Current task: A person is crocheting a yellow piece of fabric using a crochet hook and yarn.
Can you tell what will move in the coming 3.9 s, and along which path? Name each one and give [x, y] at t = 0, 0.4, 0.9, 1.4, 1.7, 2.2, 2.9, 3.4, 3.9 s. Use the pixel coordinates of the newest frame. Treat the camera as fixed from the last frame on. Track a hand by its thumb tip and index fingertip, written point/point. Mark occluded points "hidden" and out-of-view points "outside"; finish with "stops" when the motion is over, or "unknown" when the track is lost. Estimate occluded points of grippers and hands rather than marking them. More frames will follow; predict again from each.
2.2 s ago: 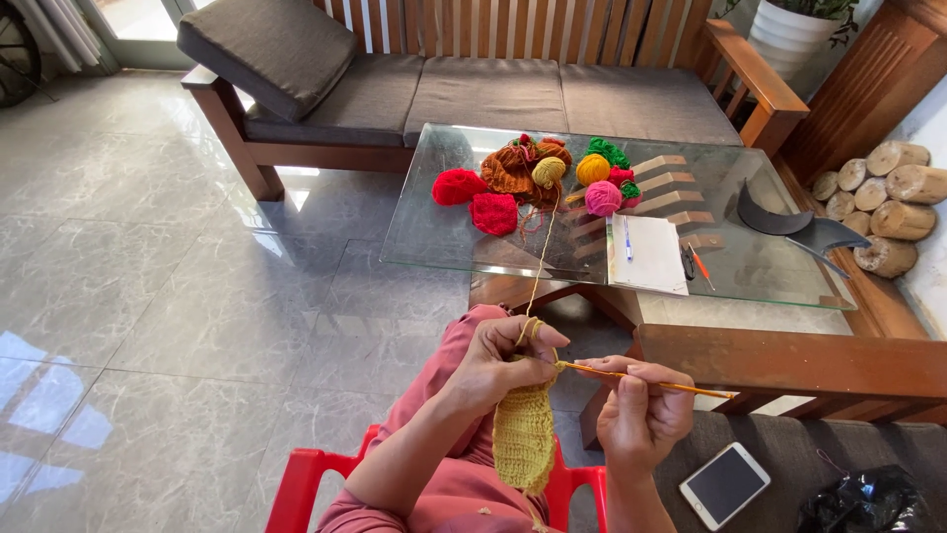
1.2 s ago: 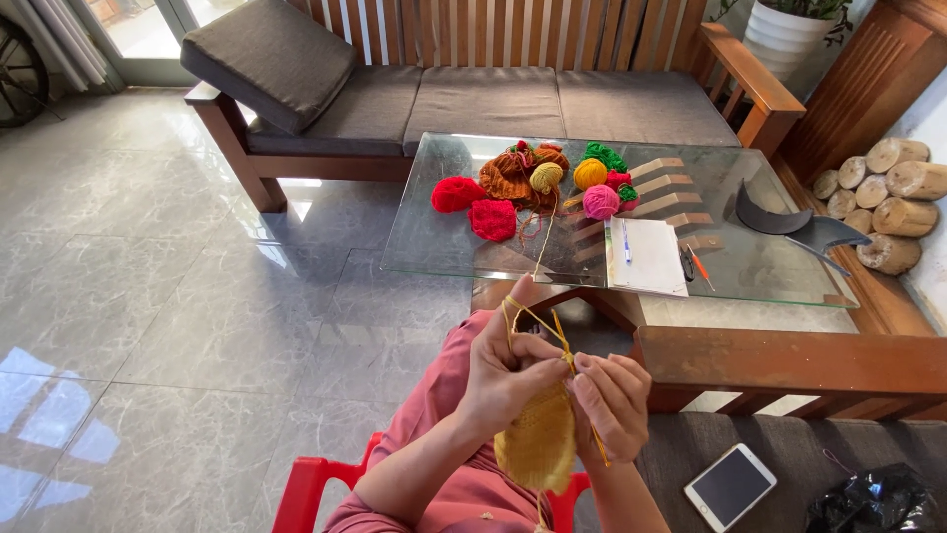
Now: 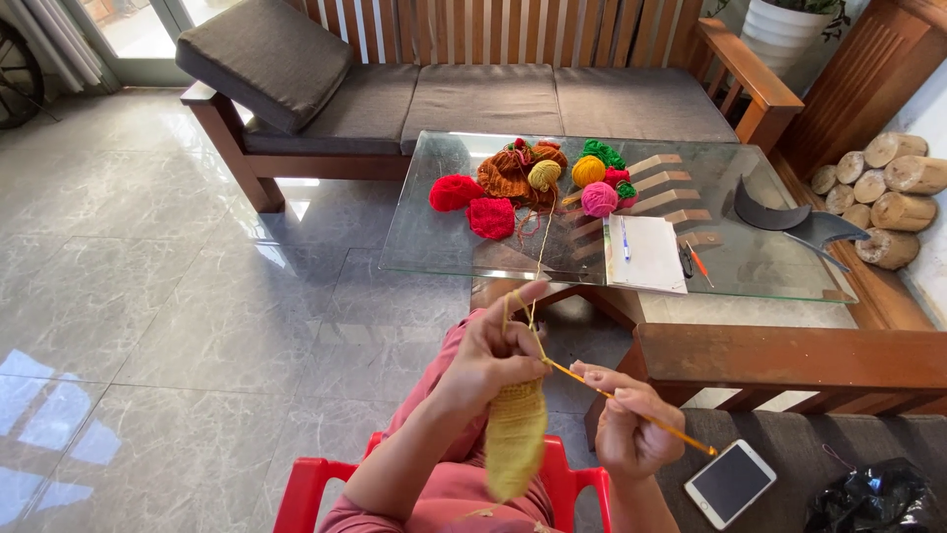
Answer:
orange-gold crochet hook: [630, 406] [644, 373] [635, 350] [608, 355] [593, 358] [570, 362] [660, 382] [660, 380] [644, 375]
yellow crocheted fabric piece: [516, 434] [524, 435] [538, 417] [546, 384] [547, 390] [544, 393] [548, 388] [556, 416] [557, 414]
left hand: [547, 369]/[545, 286] [559, 377]/[567, 304] [554, 355]/[551, 296] [544, 339]/[539, 300] [544, 342]/[548, 307] [536, 333]/[555, 317] [552, 340]/[556, 321] [552, 357]/[563, 335] [554, 354]/[566, 332]
right hand: [617, 399]/[623, 402] [630, 371]/[634, 371] [634, 351]/[631, 349] [576, 351]/[574, 339] [561, 350]/[560, 336] [568, 357]/[566, 351] [658, 383]/[621, 357] [679, 387]/[616, 366] [645, 364]/[609, 361]

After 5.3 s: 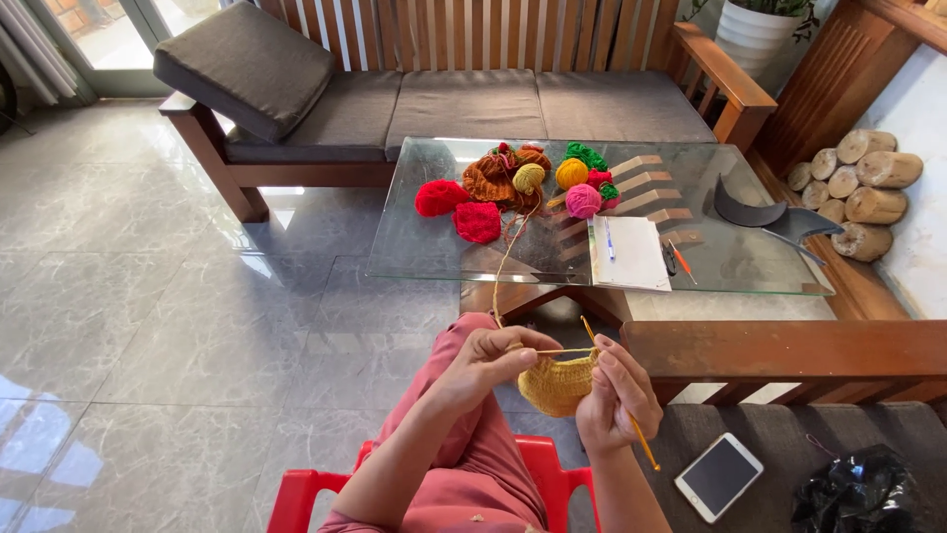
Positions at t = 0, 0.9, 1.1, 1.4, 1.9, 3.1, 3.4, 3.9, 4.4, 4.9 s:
orange-gold crochet hook: [621, 394] [618, 408] [619, 403] [614, 395] [617, 364] [620, 391] [610, 385] [579, 386] [597, 389] [634, 387]
yellow crocheted fabric piece: [558, 385] [555, 414] [533, 417] [528, 431] [498, 421] [501, 419] [518, 424] [523, 416] [513, 430] [521, 439]
left hand: [536, 352]/[559, 349] [572, 401]/[551, 308] [561, 378]/[541, 308] [559, 389]/[563, 325] [532, 372]/[539, 361] [537, 370]/[518, 351] [545, 371]/[536, 303] [547, 361]/[497, 282] [547, 388]/[521, 289] [540, 382]/[544, 308]
right hand: [602, 371]/[606, 362] [606, 397]/[602, 392] [588, 375]/[581, 374] [596, 383]/[592, 379] [597, 360]/[582, 358] [598, 379]/[590, 373] [588, 381]/[580, 372] [558, 376]/[553, 362] [592, 388]/[577, 378] [626, 380]/[607, 381]

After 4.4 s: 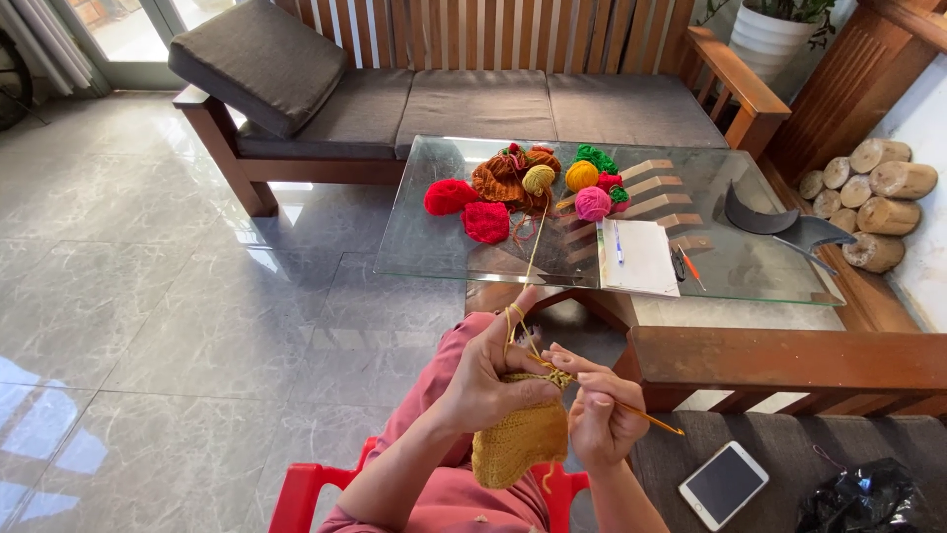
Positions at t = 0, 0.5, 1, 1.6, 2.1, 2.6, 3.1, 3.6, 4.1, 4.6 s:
orange-gold crochet hook: [607, 394] [645, 393] [585, 384] [611, 399] [625, 404] [628, 406] [630, 393] [608, 381] [624, 367] [616, 370]
yellow crocheted fabric piece: [521, 432] [528, 442] [533, 428] [525, 430] [498, 447] [517, 437] [506, 442] [535, 429] [561, 412] [572, 432]
left hand: [556, 392]/[532, 291] [549, 385]/[555, 311] [560, 367]/[536, 296] [538, 366]/[537, 294] [529, 387]/[559, 333] [536, 372]/[553, 322] [533, 374]/[557, 336] [562, 374]/[560, 314] [540, 346]/[537, 341] [479, 347]/[526, 280]
right hand: [601, 393]/[586, 382] [636, 386]/[617, 387] [566, 370]/[562, 361] [599, 392]/[589, 386] [617, 404]/[601, 396] [620, 403]/[613, 397] [627, 393]/[615, 387] [594, 381]/[586, 373] [631, 361]/[615, 363] [628, 364]/[612, 365]

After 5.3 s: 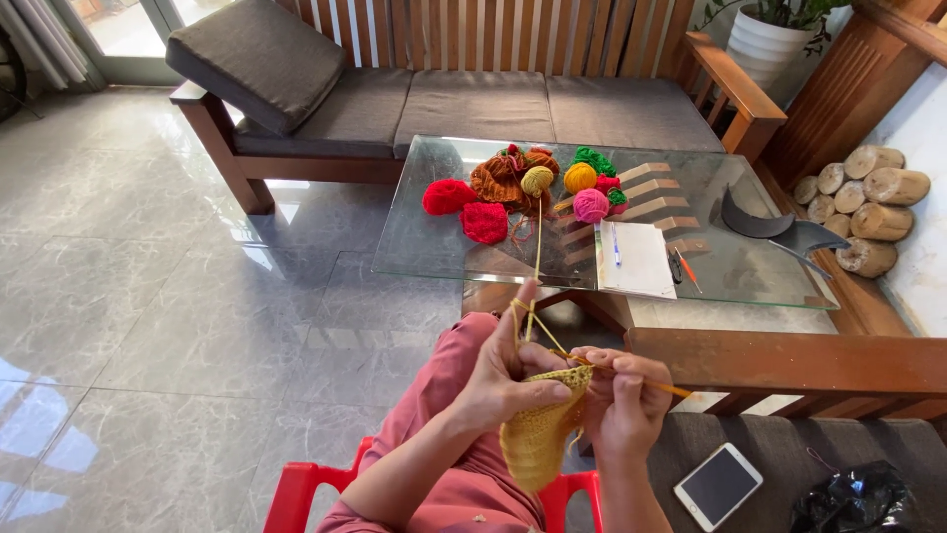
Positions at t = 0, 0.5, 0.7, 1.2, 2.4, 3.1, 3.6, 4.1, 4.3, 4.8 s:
orange-gold crochet hook: [621, 373] [627, 368] [629, 373] [579, 401] [575, 386] [630, 410] [637, 379] [614, 371] [629, 372] [613, 394]
yellow crocheted fabric piece: [542, 429] [507, 429] [507, 428] [514, 422] [531, 426] [516, 431] [527, 444] [556, 419] [586, 424] [565, 445]
left hand: [564, 393]/[531, 284] [543, 387]/[527, 285] [547, 387]/[527, 287] [543, 360]/[514, 285] [550, 365]/[524, 293] [550, 382]/[545, 303] [550, 389]/[558, 317] [542, 380]/[554, 313] [539, 366]/[505, 371] [581, 397]/[538, 288]
right hand: [626, 376]/[622, 370] [625, 366]/[606, 367] [628, 370]/[604, 368] [562, 392]/[562, 378] [562, 371]/[561, 362] [619, 397]/[617, 399] [638, 378]/[620, 376] [614, 370]/[604, 369] [639, 367]/[622, 373] [607, 390]/[605, 386]

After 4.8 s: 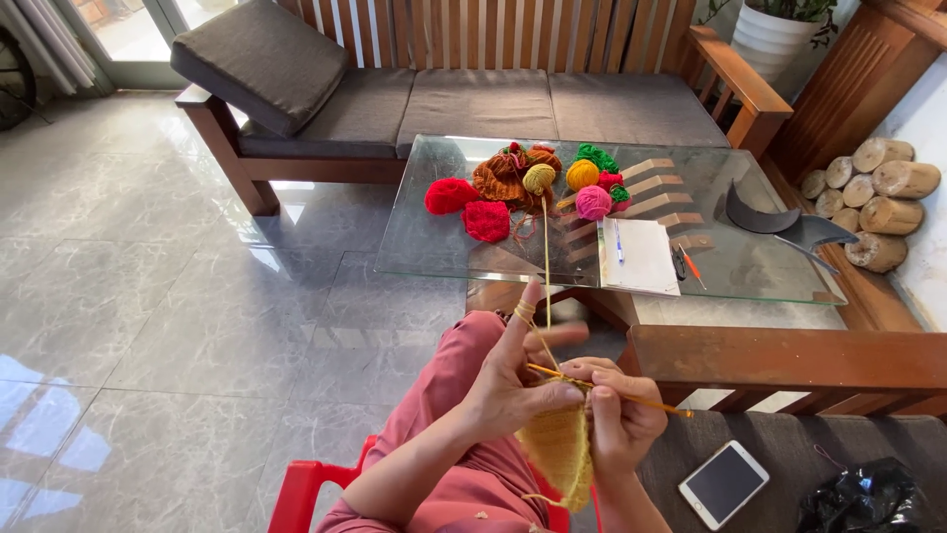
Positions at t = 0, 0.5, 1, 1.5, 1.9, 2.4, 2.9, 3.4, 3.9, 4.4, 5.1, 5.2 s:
orange-gold crochet hook: [608, 391] [583, 383] [585, 384] [608, 386] [621, 394] [600, 365] [621, 359] [631, 360] [653, 387] [642, 393] [612, 375] [618, 368]
yellow crocheted fabric piece: [559, 443] [538, 429] [544, 419] [516, 427] [494, 437] [532, 415] [550, 404] [592, 426] [607, 452] [587, 466] [536, 434] [530, 432]
left hand: [575, 394]/[532, 286] [556, 368]/[522, 279] [552, 358]/[517, 288] [535, 366]/[530, 293] [525, 376]/[544, 321] [559, 363]/[542, 305] [525, 332]/[527, 329] [485, 321]/[518, 294] [561, 409]/[561, 398] [541, 474]/[576, 354] [559, 390]/[563, 327] [557, 388]/[558, 326]
right hand: [602, 386]/[600, 383] [565, 383]/[572, 379] [569, 376]/[571, 372] [601, 380]/[602, 379] [617, 394]/[616, 389] [598, 364]/[592, 366] [635, 355]/[625, 358] [638, 355]/[630, 358] [660, 384]/[647, 389] [647, 395]/[633, 395] [615, 379]/[614, 373] [618, 368]/[608, 362]

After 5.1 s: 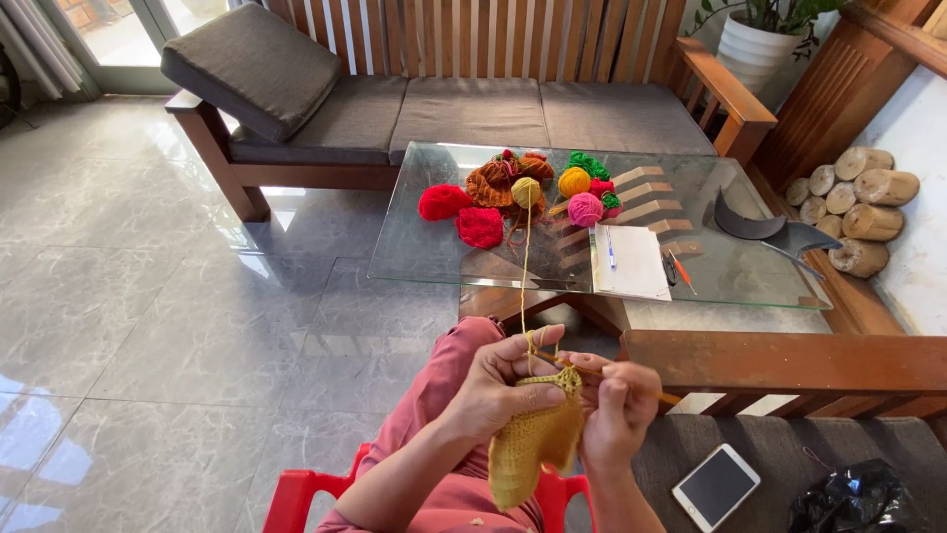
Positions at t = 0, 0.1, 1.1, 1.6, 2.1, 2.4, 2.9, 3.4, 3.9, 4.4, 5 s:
orange-gold crochet hook: [610, 378] [615, 371] [597, 391] [568, 391] [619, 399] [616, 368] [612, 353] [582, 385] [582, 373] [574, 384] [624, 399]
yellow crocheted fabric piece: [534, 437] [529, 435] [491, 427] [528, 428] [512, 414] [521, 426] [526, 426] [524, 424] [524, 427] [524, 420] [507, 427]
left hand: [557, 393]/[560, 330] [555, 391]/[556, 329] [538, 377]/[549, 342] [550, 366]/[538, 316] [531, 363]/[537, 346] [541, 379]/[533, 362] [552, 378]/[544, 328] [553, 370]/[521, 287] [555, 377]/[506, 283] [553, 370]/[496, 294] [540, 382]/[513, 287]
right hand: [612, 382]/[611, 376] [615, 370]/[605, 365] [578, 385]/[574, 381] [556, 384]/[561, 381] [611, 397]/[614, 394] [615, 367]/[603, 363] [608, 351]/[596, 352] [568, 380]/[570, 375] [576, 377]/[577, 372] [565, 381]/[564, 374] [618, 393]/[616, 390]

